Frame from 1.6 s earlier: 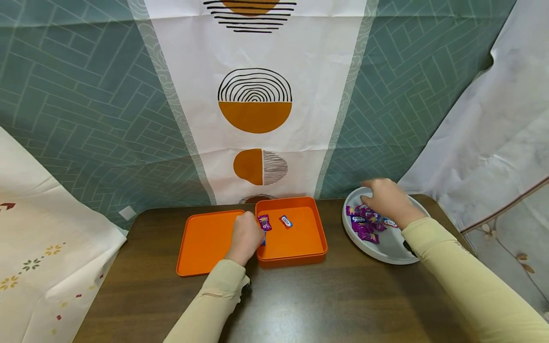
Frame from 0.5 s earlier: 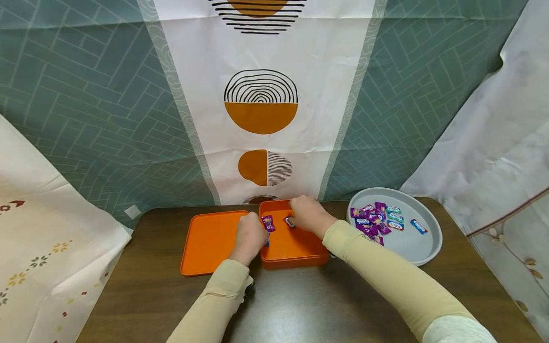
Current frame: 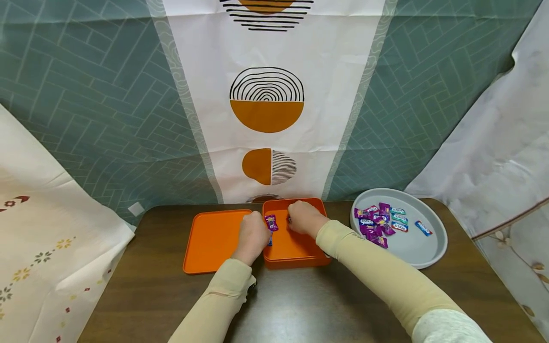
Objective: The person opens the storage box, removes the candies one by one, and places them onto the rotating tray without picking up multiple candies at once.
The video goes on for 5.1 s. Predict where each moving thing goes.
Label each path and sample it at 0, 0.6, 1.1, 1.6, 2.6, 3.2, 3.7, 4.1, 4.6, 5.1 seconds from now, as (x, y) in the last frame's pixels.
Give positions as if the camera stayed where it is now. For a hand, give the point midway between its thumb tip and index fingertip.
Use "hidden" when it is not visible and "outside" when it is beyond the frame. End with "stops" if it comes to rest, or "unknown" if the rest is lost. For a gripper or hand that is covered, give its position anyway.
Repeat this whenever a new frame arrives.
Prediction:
red and white wrapped candy: (290, 220) (290, 222) hidden hidden hidden (420, 224) (417, 228) (415, 230) (418, 232) (420, 235)
right hand: (287, 224) (288, 226) (291, 233) (301, 229) (363, 208) (419, 229) (417, 237) (412, 232) (384, 209) (303, 202)

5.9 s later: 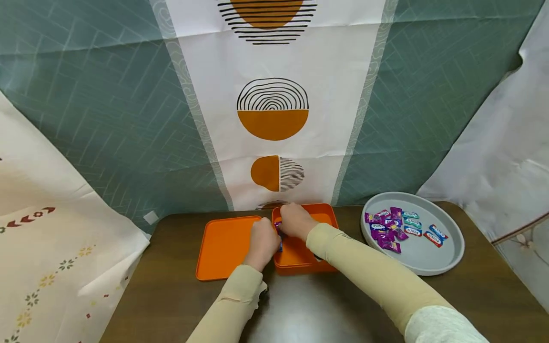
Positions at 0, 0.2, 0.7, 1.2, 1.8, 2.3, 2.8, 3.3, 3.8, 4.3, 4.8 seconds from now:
purple wrapped candy: (278, 226) (277, 225) (279, 226) (285, 230) (290, 233) (303, 222) (325, 213) (352, 201) (405, 212) (416, 240) (418, 243)
right hand: (280, 226) (278, 228) (281, 228) (287, 232) (289, 237) (302, 226) (323, 219) (351, 204) (401, 216) (419, 244) (421, 247)

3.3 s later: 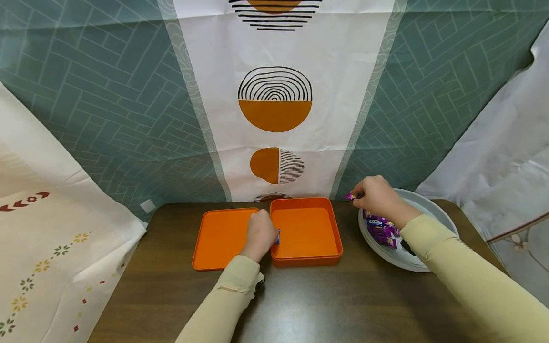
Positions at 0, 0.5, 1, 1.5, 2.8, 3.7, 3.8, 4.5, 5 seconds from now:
purple wrapped candy: (352, 197) (404, 209) (413, 237) (414, 240) hidden (422, 245) stops
right hand: (350, 199) (399, 213) (416, 241) (417, 244) (328, 207) (279, 234) stops

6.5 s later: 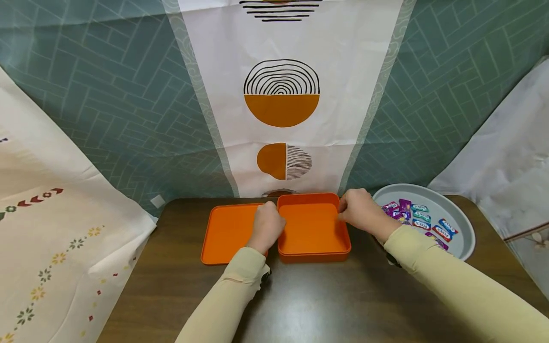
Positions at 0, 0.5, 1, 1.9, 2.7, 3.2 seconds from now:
right hand: (335, 216) (365, 215) (407, 232) (419, 248) (404, 232) unknown

